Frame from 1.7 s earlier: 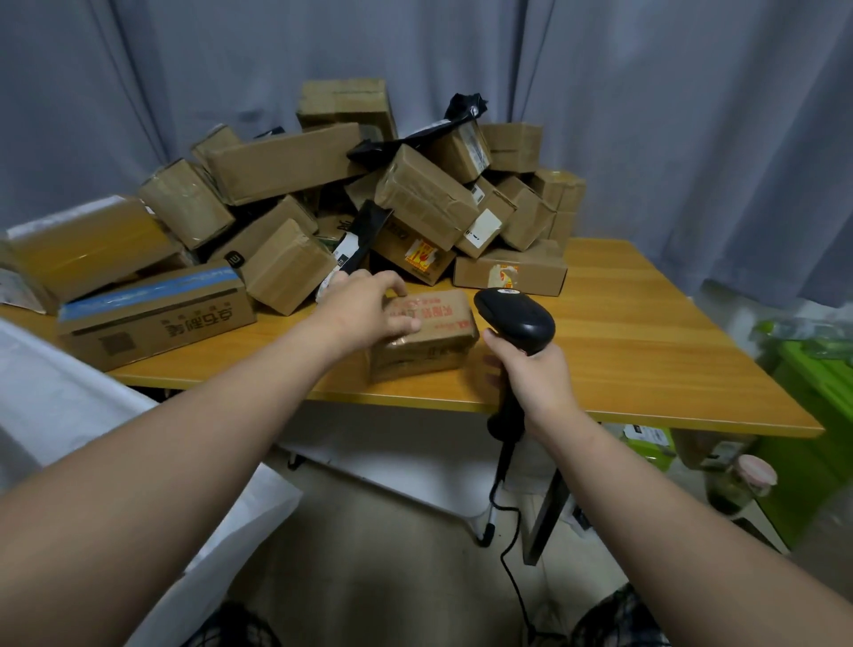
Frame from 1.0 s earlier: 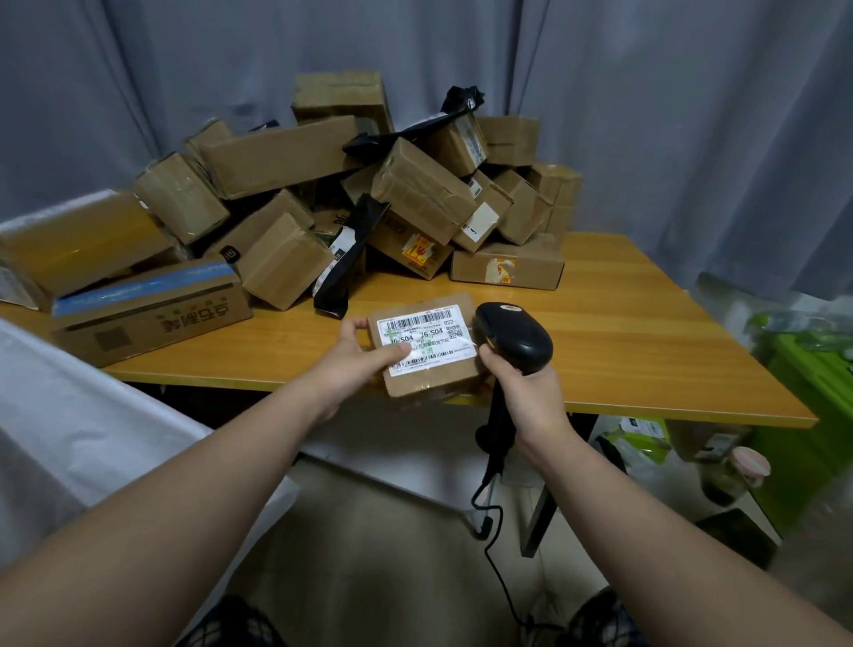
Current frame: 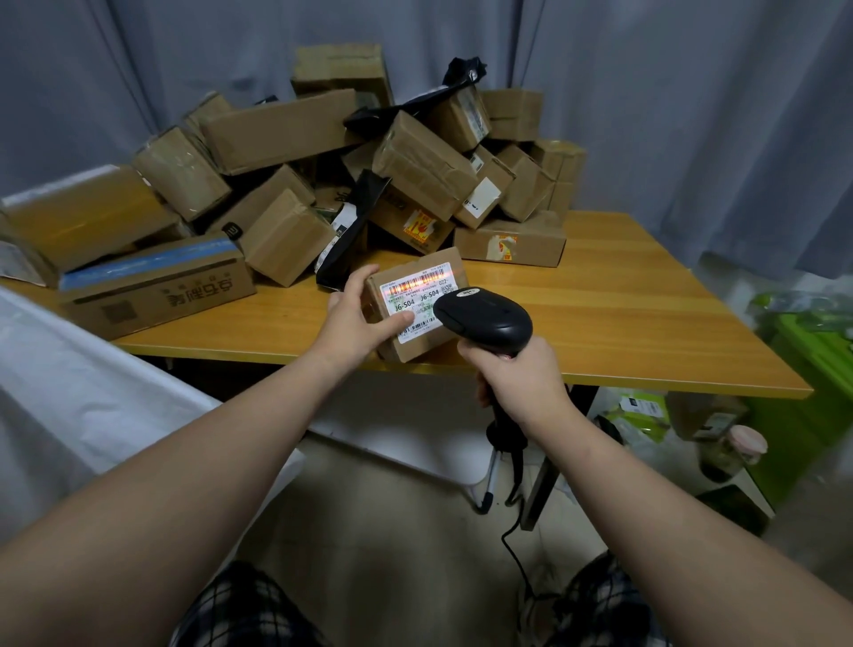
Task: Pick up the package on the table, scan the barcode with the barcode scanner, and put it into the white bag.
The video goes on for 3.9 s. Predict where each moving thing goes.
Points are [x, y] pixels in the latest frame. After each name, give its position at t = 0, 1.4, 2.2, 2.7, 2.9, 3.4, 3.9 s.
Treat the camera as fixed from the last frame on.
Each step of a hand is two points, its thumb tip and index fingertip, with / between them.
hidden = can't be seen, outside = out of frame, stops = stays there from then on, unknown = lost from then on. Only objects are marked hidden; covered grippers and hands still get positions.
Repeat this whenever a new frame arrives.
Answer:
black barcode scanner: [488, 330] [498, 316] [203, 330] [169, 373] [207, 328] [330, 238] [399, 219]
small cardboard box with red-printed tape: [417, 304] [404, 269] [82, 338] hidden hidden hidden hidden
left hand: [409, 316]/[376, 260] [403, 296]/[360, 225] [85, 361]/[6, 285] [107, 435]/[83, 415] [147, 354]/[139, 345] [279, 274]/[262, 226] [324, 248]/[318, 205]
right hand: [462, 345]/[471, 360] [465, 331]/[471, 333] [179, 356]/[188, 358] [150, 392]/[163, 389] [184, 348]/[193, 343] [303, 250]/[309, 250] [378, 219]/[380, 230]

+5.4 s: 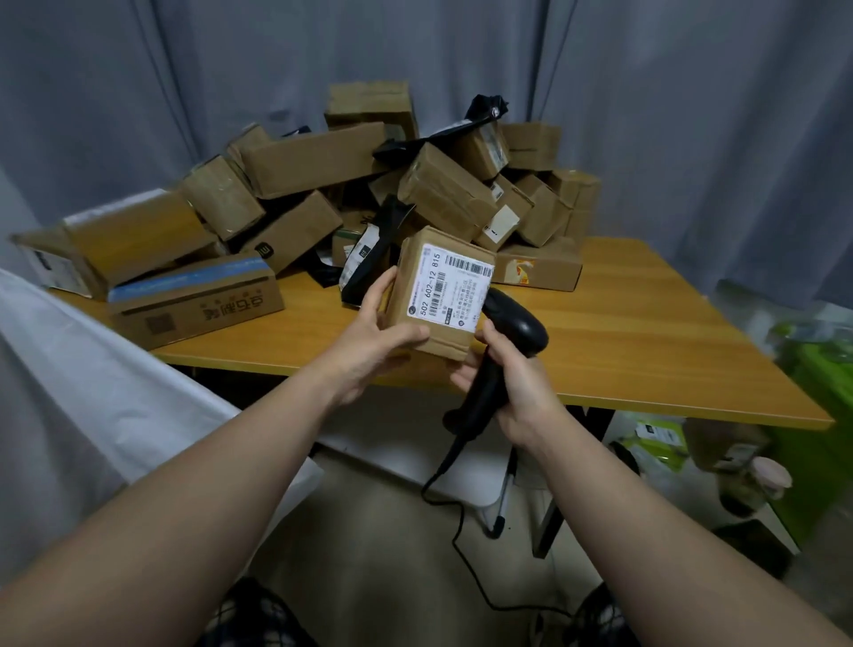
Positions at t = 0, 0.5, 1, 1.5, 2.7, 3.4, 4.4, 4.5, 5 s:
black barcode scanner: [510, 332] [501, 351] [499, 385] [498, 383] [511, 375] [515, 369] [220, 381] [212, 387] [292, 353]
small cardboard box with white label: [441, 293] [424, 333] [430, 332] [425, 330] [423, 325] [423, 311] [96, 448] [104, 455] hidden
left hand: [432, 329]/[402, 268] [424, 339]/[405, 302] [417, 368]/[406, 300] [413, 360]/[402, 296] [411, 349]/[396, 291] [411, 333]/[393, 282] [92, 482]/[56, 414] [111, 478]/[87, 419] [218, 384]/[207, 357]
right hand: [475, 323]/[465, 327] [476, 368]/[482, 376] [477, 401]/[482, 413] [474, 401]/[478, 408] [490, 397]/[498, 410] [494, 394]/[503, 408] [191, 403]/[215, 402] [189, 406]/[207, 399] [271, 371]/[284, 376]

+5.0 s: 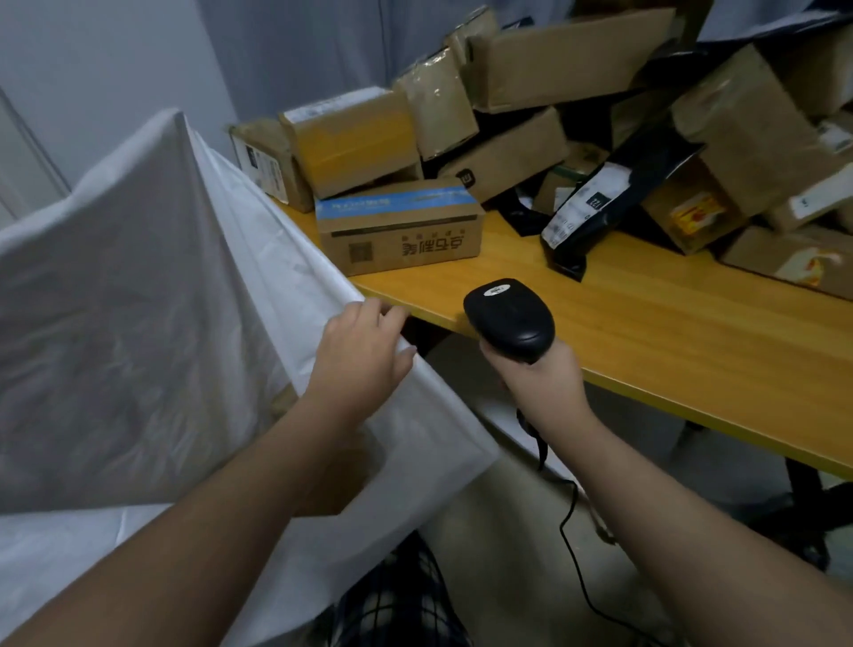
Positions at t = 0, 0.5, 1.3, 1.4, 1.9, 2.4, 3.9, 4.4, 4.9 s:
black barcode scanner: [512, 327] [815, 283] outside outside [696, 370] [737, 372] outside [844, 411] [852, 422]
black plastic mailer with white label: [606, 200] [606, 200] [632, 309] [627, 344] [614, 332] [626, 332] [682, 342] [688, 341] [691, 336]
left hand: [418, 340]/[407, 304] [624, 283]/[595, 228] [584, 298]/[606, 285] [573, 341]/[608, 334] [600, 255]/[582, 286] [613, 270]/[590, 268] [667, 255]/[670, 221] [677, 235]/[688, 217] [678, 236]/[687, 217]
right hand: [482, 341]/[498, 353] [753, 285]/[764, 295] [816, 306]/[811, 319] [818, 316]/[814, 329] [678, 386]/[692, 374] [707, 377]/[723, 391] [783, 404]/[809, 435] [769, 409]/[796, 439] [770, 415]/[796, 436]

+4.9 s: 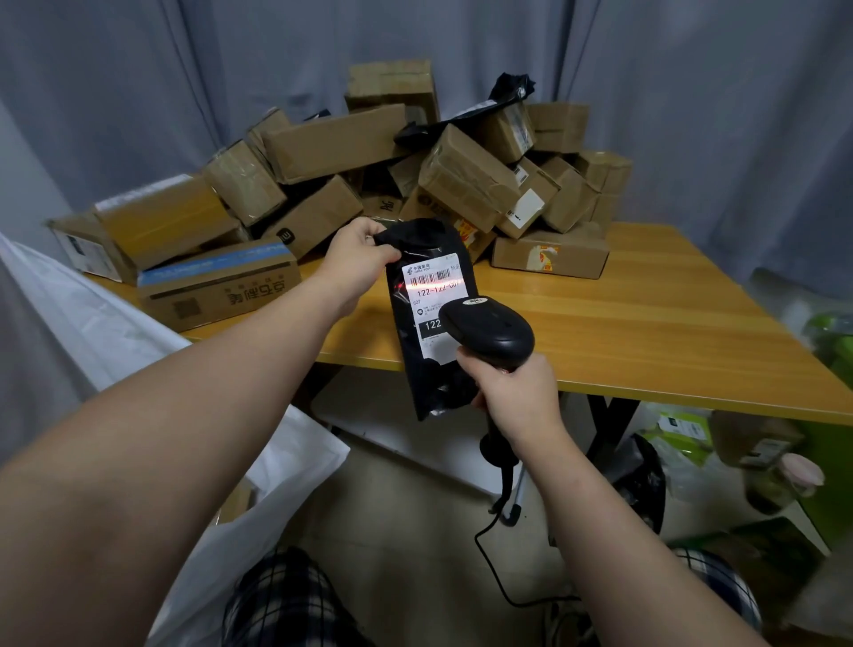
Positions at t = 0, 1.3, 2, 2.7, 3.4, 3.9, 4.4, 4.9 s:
black barcode scanner: [490, 340] [472, 329] [492, 297] [484, 295] [408, 280] [249, 384] [264, 379] [460, 259]
black plastic mailer with white label: [432, 315] [429, 301] [442, 271] [426, 277] [310, 263] [96, 420] [155, 488] [155, 488]
left hand: [397, 249]/[395, 236] [427, 228]/[423, 228] [436, 193]/[434, 198] [411, 230]/[394, 176] [300, 205]/[292, 194] [91, 380]/[83, 377] [190, 405]/[180, 410] [371, 267]/[365, 266]
right hand: [454, 349]/[465, 357] [443, 344]/[458, 364] [467, 317]/[479, 337] [460, 320]/[467, 323] [385, 309]/[390, 310] [233, 410]/[244, 402] [247, 401]/[258, 395] [432, 273]/[441, 279]

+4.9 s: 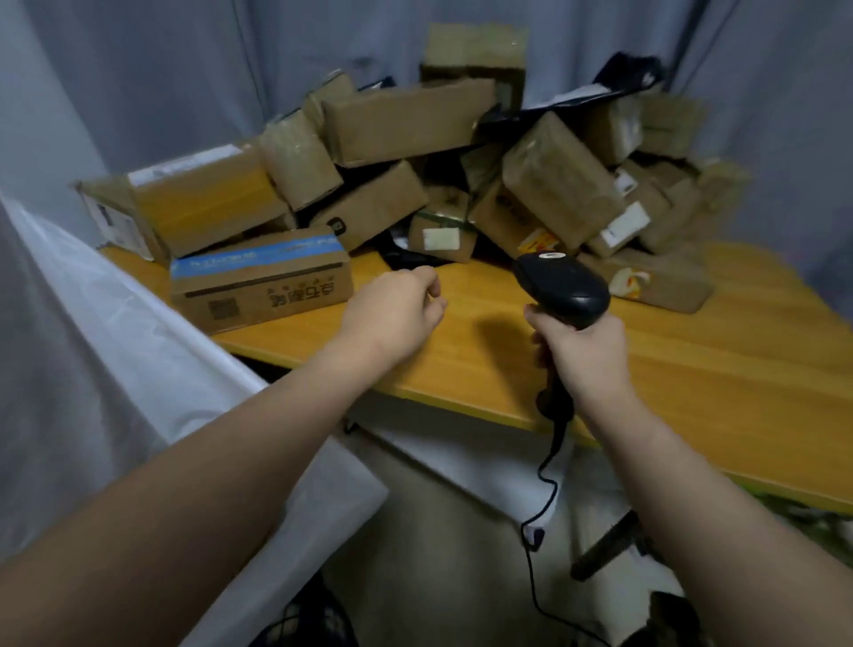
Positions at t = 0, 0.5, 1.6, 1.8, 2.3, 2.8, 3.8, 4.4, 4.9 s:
black barcode scanner: [562, 297] [723, 189] [664, 367] [657, 343] [678, 352] [668, 375] [580, 290] [606, 377] [617, 369]
taped cardboard box with handwritten label: [562, 180] [557, 186] [523, 350] [517, 348] [533, 367] [517, 349] [471, 307] [478, 310] [479, 308]
left hand: [446, 293]/[436, 288] [578, 132]/[503, 147] [544, 371]/[522, 324] [509, 319]/[478, 282] [528, 306]/[478, 300] [531, 308]/[464, 286] [503, 336]/[415, 264] [516, 356]/[412, 265] [513, 354]/[410, 266]
right hand: [524, 310]/[532, 318] [684, 197]/[693, 214] [614, 367]/[635, 347] [610, 347]/[631, 330] [620, 347]/[635, 340] [622, 375]/[636, 359] [536, 301]/[547, 283] [564, 388]/[569, 403] [573, 382]/[581, 398]

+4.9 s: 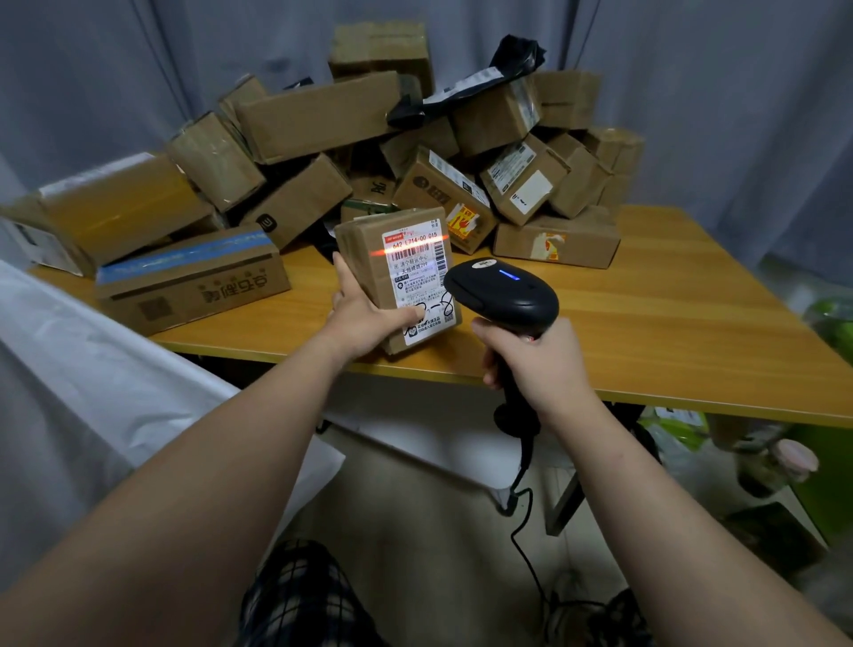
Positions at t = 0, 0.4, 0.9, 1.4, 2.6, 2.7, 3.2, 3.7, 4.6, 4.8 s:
black barcode scanner: [507, 306] [415, 300] [231, 373] [253, 358] [472, 305] [467, 304] [482, 311] [514, 311] [522, 307] [507, 298]
taped cardboard box with handwritten label: [403, 277] [320, 273] [111, 421] [40, 504] [40, 504] [40, 504] [40, 504] hidden hidden hidden
long cardboard box with blue tape: [192, 277] [192, 277] [192, 277] [192, 277] [368, 304] [368, 304] [372, 306] [398, 282] [403, 265] [410, 265]
left hand: [430, 312]/[332, 245] [334, 303]/[272, 265] [121, 449]/[55, 374] [154, 373]/[127, 345] [357, 369]/[369, 281] [335, 360]/[352, 281] [332, 365]/[330, 292] [328, 253]/[325, 273] [415, 284]/[358, 244] [421, 285]/[328, 210]
right hand: [473, 323]/[480, 335] [383, 325]/[387, 328] [212, 402]/[226, 400] [232, 384]/[242, 383] [440, 317]/[445, 322] [436, 317]/[440, 322] [449, 325]/[453, 327] [476, 322]/[479, 322] [481, 326]/[490, 311] [472, 316]/[481, 314]

